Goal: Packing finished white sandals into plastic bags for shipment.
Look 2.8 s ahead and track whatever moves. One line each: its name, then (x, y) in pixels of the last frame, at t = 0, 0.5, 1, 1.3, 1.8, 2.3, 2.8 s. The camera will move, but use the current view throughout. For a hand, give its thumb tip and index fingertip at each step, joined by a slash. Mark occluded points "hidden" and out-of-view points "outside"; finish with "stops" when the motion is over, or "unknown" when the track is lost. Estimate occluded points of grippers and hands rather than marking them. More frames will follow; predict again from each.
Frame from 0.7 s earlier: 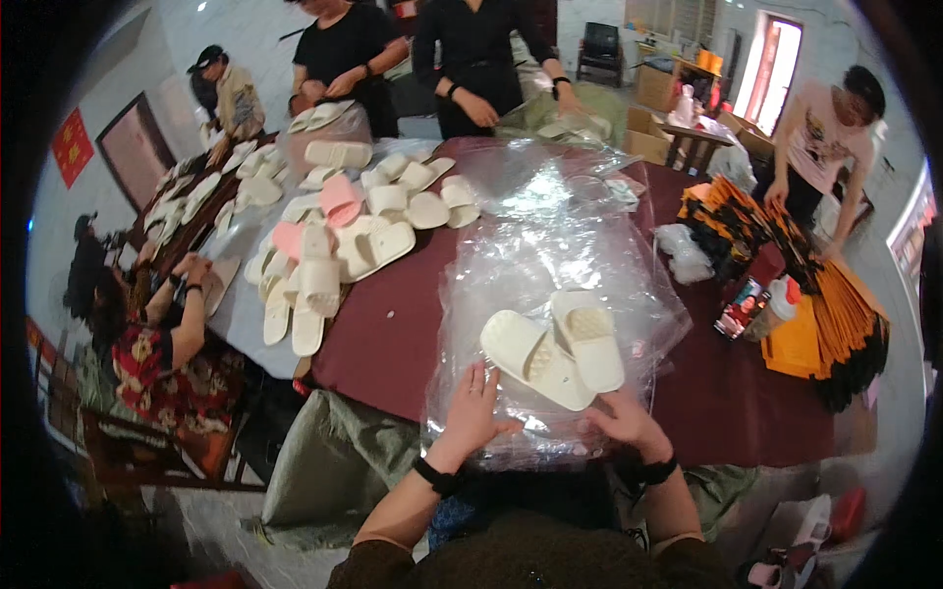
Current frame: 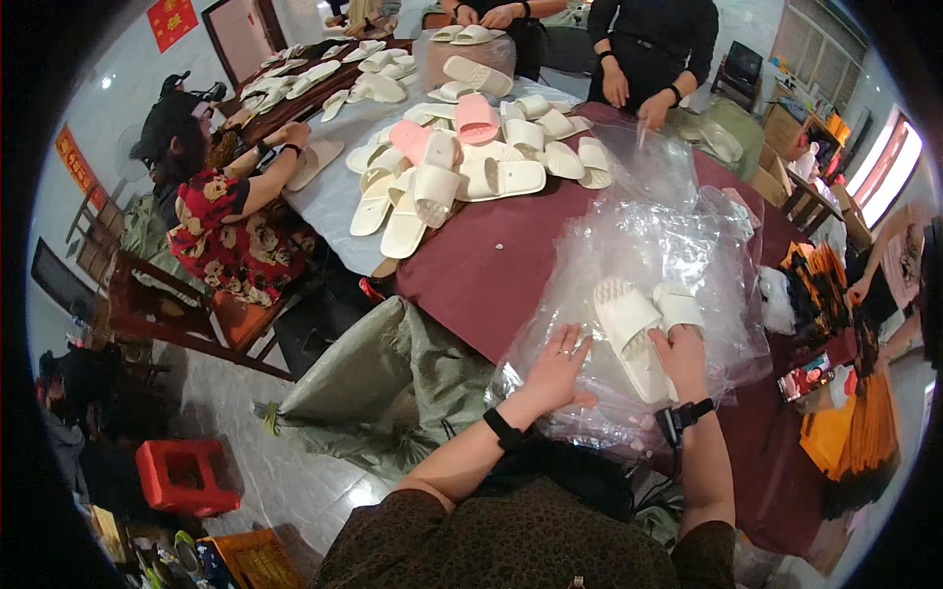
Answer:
pair of white sandals: (648, 333) (644, 320) (693, 336) (734, 420) (672, 452) (639, 444) (653, 382)
clear plastic bag: (626, 331) (626, 331) (626, 331) (626, 331) (637, 324) (647, 321) (656, 354)
left hand: (591, 401)/(588, 338) (583, 400)/(581, 338) (582, 400)/(580, 339) (583, 384)/(595, 349) (604, 394)/(616, 362) (604, 374)/(636, 356) (636, 433)/(681, 423)
right hand: (653, 334)/(671, 334) (641, 325)/(660, 311) (705, 339)/(705, 343) (743, 416)/(737, 403) (686, 451)/(689, 432) (642, 452)/(653, 450) (658, 387)/(662, 388)

